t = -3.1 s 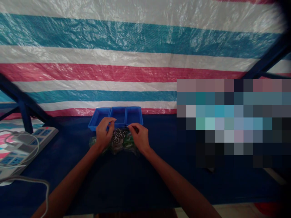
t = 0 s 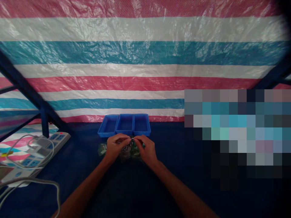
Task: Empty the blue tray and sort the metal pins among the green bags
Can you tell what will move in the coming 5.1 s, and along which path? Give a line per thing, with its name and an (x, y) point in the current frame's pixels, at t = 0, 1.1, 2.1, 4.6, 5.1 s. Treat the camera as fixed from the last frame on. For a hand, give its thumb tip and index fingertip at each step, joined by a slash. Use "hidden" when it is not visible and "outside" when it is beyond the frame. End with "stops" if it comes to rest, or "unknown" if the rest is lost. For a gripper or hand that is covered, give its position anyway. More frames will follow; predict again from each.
left hand: (130, 140)/(128, 140) (128, 139)/(129, 134) (129, 137)/(129, 134) unknown
right hand: (136, 141)/(133, 140) (137, 140)/(134, 141) (139, 136)/(135, 134) (183, 158)/(178, 156) (193, 156)/(185, 150)

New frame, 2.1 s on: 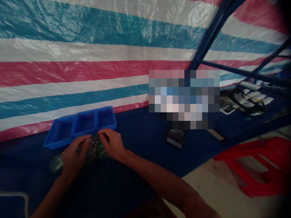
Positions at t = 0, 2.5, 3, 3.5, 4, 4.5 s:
right hand: (101, 136)/(97, 134) (147, 142)/(143, 142) (153, 137)/(148, 134) (191, 132)/(194, 129) (184, 133)/(186, 130) (181, 132)/(185, 130)

